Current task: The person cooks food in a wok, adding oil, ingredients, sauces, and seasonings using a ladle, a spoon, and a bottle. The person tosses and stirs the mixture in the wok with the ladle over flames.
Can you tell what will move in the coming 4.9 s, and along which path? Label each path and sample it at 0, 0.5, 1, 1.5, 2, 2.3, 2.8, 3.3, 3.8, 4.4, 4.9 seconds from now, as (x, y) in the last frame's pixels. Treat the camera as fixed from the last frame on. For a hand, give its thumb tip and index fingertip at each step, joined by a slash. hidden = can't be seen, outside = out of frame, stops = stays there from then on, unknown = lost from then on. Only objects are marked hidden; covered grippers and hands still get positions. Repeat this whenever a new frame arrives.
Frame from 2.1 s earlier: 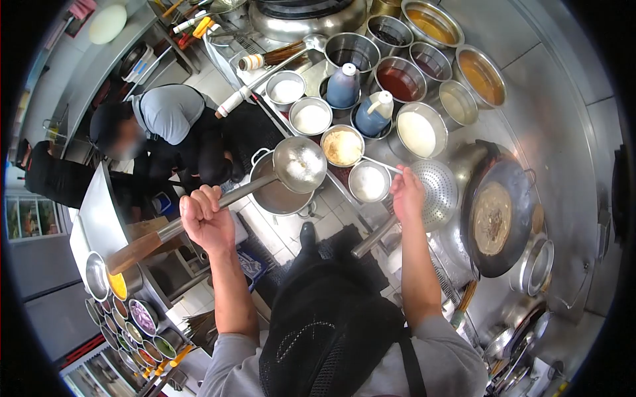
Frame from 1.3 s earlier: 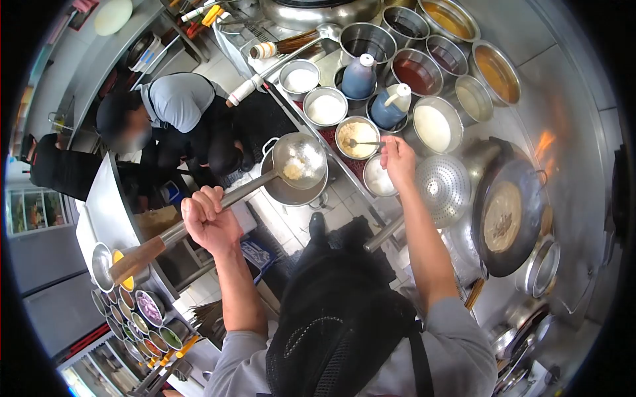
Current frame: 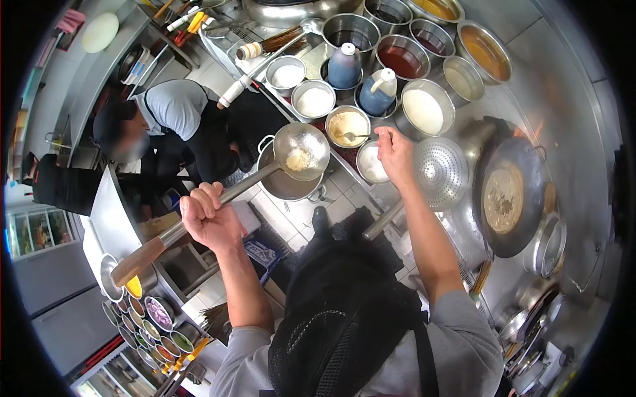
long steel ladle with wooden grip: (246, 183) (249, 177) (251, 178) (268, 188) (271, 203) (275, 203) (286, 199) (259, 197) (263, 197) (271, 201) (274, 197)
small metal seasoning spoon: (363, 136) (399, 148) (385, 170) (405, 175) (406, 174) (406, 174) (399, 163) (392, 164) (400, 172) stops
left hand: (184, 202)/(200, 219) (191, 187)/(205, 203) (185, 193)/(200, 211) (194, 204)/(209, 223) (198, 220)/(215, 236) (204, 219)/(219, 236) (213, 205)/(226, 224) (184, 216)/(202, 234) (187, 218)/(204, 235) (193, 221)/(209, 238) (196, 216)/(211, 234)
right hand: (381, 131)/(377, 133) (429, 150)/(419, 150) (408, 175)/(399, 174) (437, 185)/(428, 182) (440, 185)/(430, 182) (441, 187)/(432, 183) (422, 176)/(413, 173) (410, 174)/(404, 172) (432, 181)/(421, 177) (437, 185)/(427, 182) (439, 184)/(429, 182)

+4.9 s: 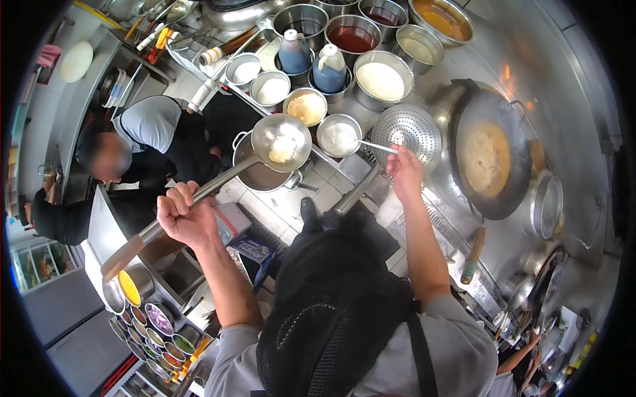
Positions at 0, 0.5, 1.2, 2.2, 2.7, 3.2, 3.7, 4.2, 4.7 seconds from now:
long steel ladle with wooden grip: (227, 176) (230, 176) (248, 144) (516, 231) (511, 223) (513, 214) (515, 199) (512, 226) (519, 212)
small metal seasoning spoon: (369, 143) (370, 144) (343, 148) (343, 148) (343, 148) (343, 148) (343, 148) hidden hidden
left hand: (159, 200)/(175, 216) (166, 196)/(182, 213) (192, 164)/(208, 181) (445, 281)/(450, 272) (467, 299)/(470, 290) (537, 300)/(516, 321) (541, 301)/(518, 318) (482, 248)/(483, 233) (400, 94)/(399, 80)
right hand: (403, 147)/(393, 147) (405, 146)/(393, 145) (359, 209)/(356, 189) (514, 251)/(508, 249) (498, 262)/(503, 249) (496, 252)/(506, 241) (503, 236)/(513, 222) (508, 258)/(505, 244) (500, 272)/(513, 256)

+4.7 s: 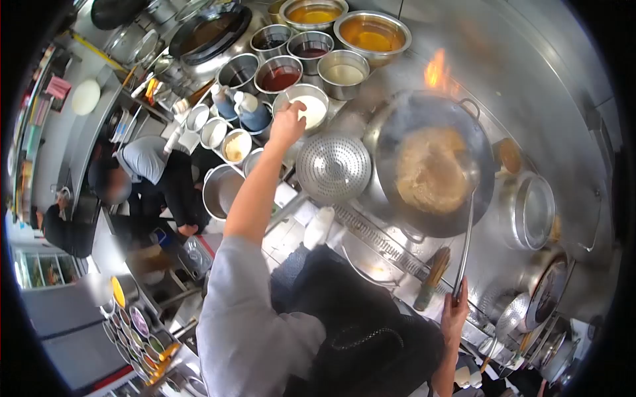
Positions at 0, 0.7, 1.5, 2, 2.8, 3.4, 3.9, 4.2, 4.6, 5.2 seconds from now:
long steel ladle with wooden grip: (469, 223) (392, 164) (382, 171) (380, 173) (382, 162) (376, 167) (384, 180) (420, 214) (460, 248) (458, 245)
left hand: (304, 121)/(302, 108) (310, 124)/(305, 104) (310, 121)/(307, 107) (365, 106)/(362, 99) (309, 126)/(308, 103) (308, 120)/(307, 108) (367, 102)/(365, 92) (399, 115)/(396, 110) (421, 158)/(437, 151) (262, 296)/(260, 298)
right hand: (449, 296)/(466, 277) (394, 227)/(402, 208) (375, 224)/(382, 204) (382, 234)/(384, 208) (385, 219)/(388, 198) (377, 219)/(381, 198) (392, 240)/(389, 209) (423, 278)/(419, 244) (451, 290)/(456, 265) (453, 266)/(457, 246)

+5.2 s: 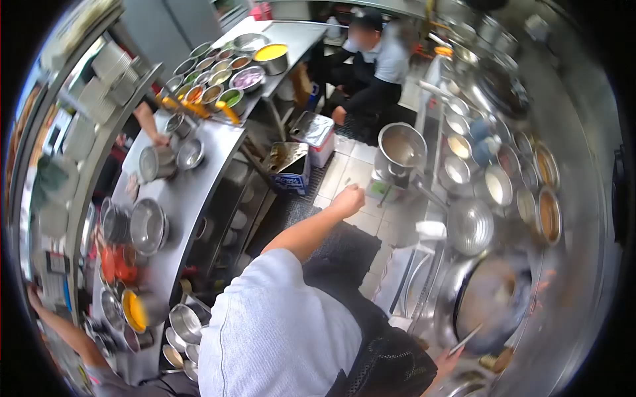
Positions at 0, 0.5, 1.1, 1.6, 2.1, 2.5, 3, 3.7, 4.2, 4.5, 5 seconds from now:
long steel ladle with wooden grip: (467, 339) (468, 327) (468, 323) (469, 331) (479, 330) (473, 339) (471, 340) (487, 318) (484, 325) (516, 273) (520, 247)
left hand: (362, 203)/(359, 201) (268, 196)/(264, 196) (205, 160)/(198, 159) (280, 178)/(280, 173) (395, 231)/(398, 227) (417, 242)/(418, 240) (425, 243)/(427, 241) (488, 199)/(490, 198) (493, 195)/(502, 191) (488, 200)/(498, 194) (487, 198)/(495, 195)
right hand: (450, 346)/(463, 341) (455, 337)/(456, 335) (457, 335)/(450, 334) (458, 342)/(463, 338) (462, 349)/(466, 345) (449, 358)/(456, 355) (447, 359)/(456, 357) (475, 341)/(473, 335) (445, 334)/(461, 338) (494, 275)/(498, 285) (503, 259)/(503, 263)

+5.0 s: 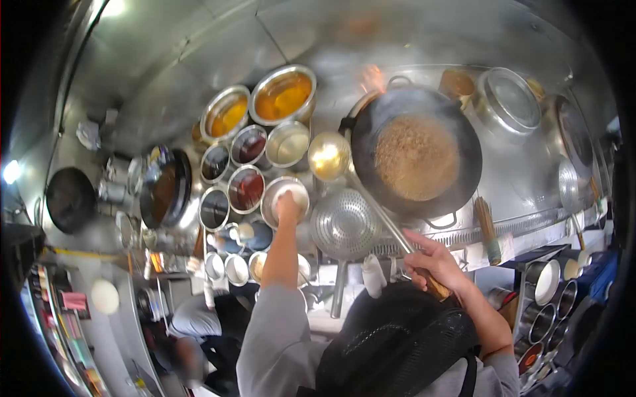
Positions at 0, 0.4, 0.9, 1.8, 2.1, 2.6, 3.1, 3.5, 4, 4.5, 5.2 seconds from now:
long steel ladle with wooden grip: (376, 208) (390, 220) (438, 214) (487, 221) (495, 188) (469, 187) (463, 187) (457, 195) (464, 191) (473, 186) (476, 201)
left hand: (300, 206)/(291, 194) (323, 166)/(316, 159) (351, 145)/(348, 143) (399, 144)/(397, 140) (376, 182)/(369, 182) (355, 308)/(352, 308) (353, 331)/(352, 332) (350, 335)/(351, 337) (351, 339)/(350, 340) (361, 331)/(359, 331) (375, 310)/(372, 308)
right hand: (410, 258)/(405, 230) (415, 257)/(404, 233) (451, 252)/(433, 228) (491, 252)/(477, 229) (496, 230)/(495, 204) (482, 221)/(482, 200) (481, 227)/(481, 205) (477, 223)/(474, 204) (478, 221)/(475, 200) (488, 216)/(485, 195) (495, 239)/(495, 214)

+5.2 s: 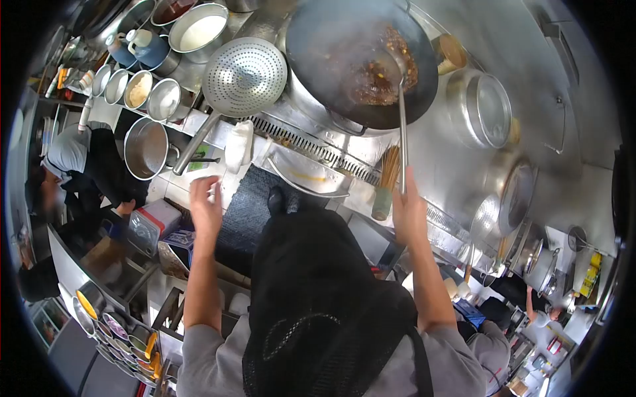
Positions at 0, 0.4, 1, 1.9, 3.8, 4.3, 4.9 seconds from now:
long steel ladle with wooden grip: (402, 124) (402, 104) (401, 114) (410, 113) (390, 126) stops
left hand: (220, 185)/(218, 180) (344, 126)/(337, 130) (343, 123)/(338, 129) (316, 135)/(316, 137) unknown
right hand: (398, 185)/(414, 159) (400, 158)/(410, 137) (402, 174)/(414, 147) (401, 172)/(415, 148) (394, 271)/(344, 277) (399, 259)/(348, 274) (396, 264)/(344, 270)

